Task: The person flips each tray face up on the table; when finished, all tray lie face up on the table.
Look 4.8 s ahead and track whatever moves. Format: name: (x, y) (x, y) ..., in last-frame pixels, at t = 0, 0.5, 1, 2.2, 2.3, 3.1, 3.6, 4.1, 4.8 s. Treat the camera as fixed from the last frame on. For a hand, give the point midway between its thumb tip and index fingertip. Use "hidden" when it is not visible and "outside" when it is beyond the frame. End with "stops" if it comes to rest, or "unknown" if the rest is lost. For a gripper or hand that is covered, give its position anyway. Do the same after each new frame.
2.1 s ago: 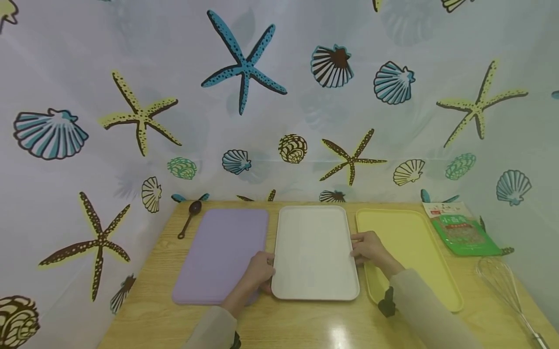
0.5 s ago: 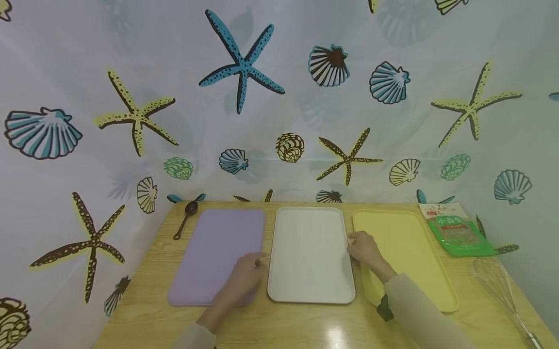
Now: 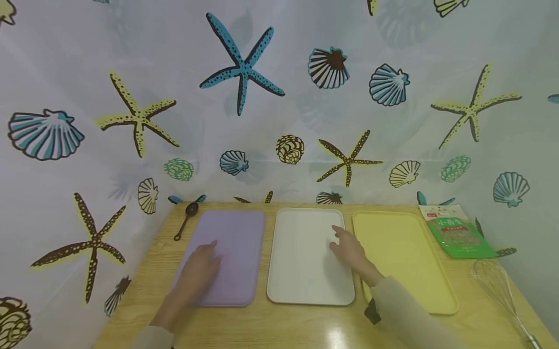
left hand: (210, 241) (193, 245) (191, 249) (190, 253) (189, 253) (190, 251) (192, 250) (192, 253) (194, 266)
right hand: (313, 229) (283, 231) (254, 235) (239, 252) (239, 252) (245, 242) (244, 236) (242, 231) (242, 228)

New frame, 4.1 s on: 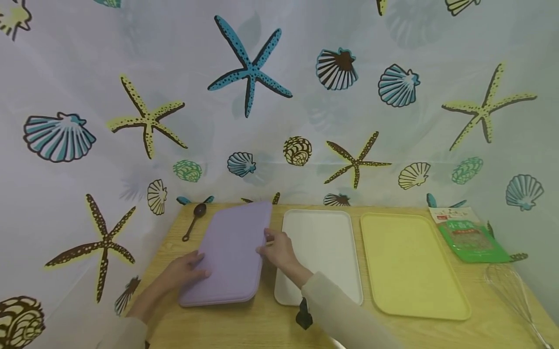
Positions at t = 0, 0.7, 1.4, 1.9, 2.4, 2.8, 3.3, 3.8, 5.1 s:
purple tray: (230, 252) (231, 251) (233, 249) (233, 246) (234, 245) (235, 241) (239, 235) (241, 238) (232, 242)
left hand: (200, 254) (201, 267) (202, 274) (206, 275) (208, 276) (211, 273) (218, 258) (227, 253) (207, 250)
right hand: (249, 233) (249, 229) (247, 226) (246, 220) (244, 217) (242, 212) (238, 207) (233, 203) (236, 207)

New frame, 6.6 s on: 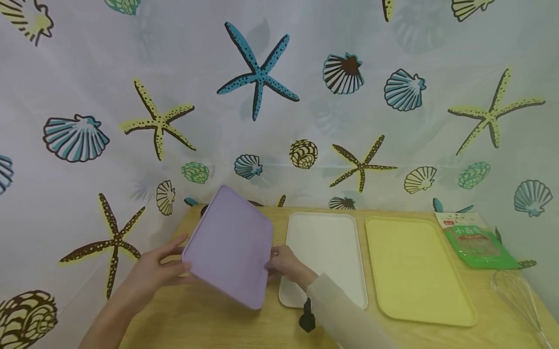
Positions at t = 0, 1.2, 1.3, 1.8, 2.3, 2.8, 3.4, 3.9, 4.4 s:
left hand: (185, 241) (184, 255) stops
right hand: (253, 251) (265, 240) (266, 240) (264, 239) (261, 239) stops

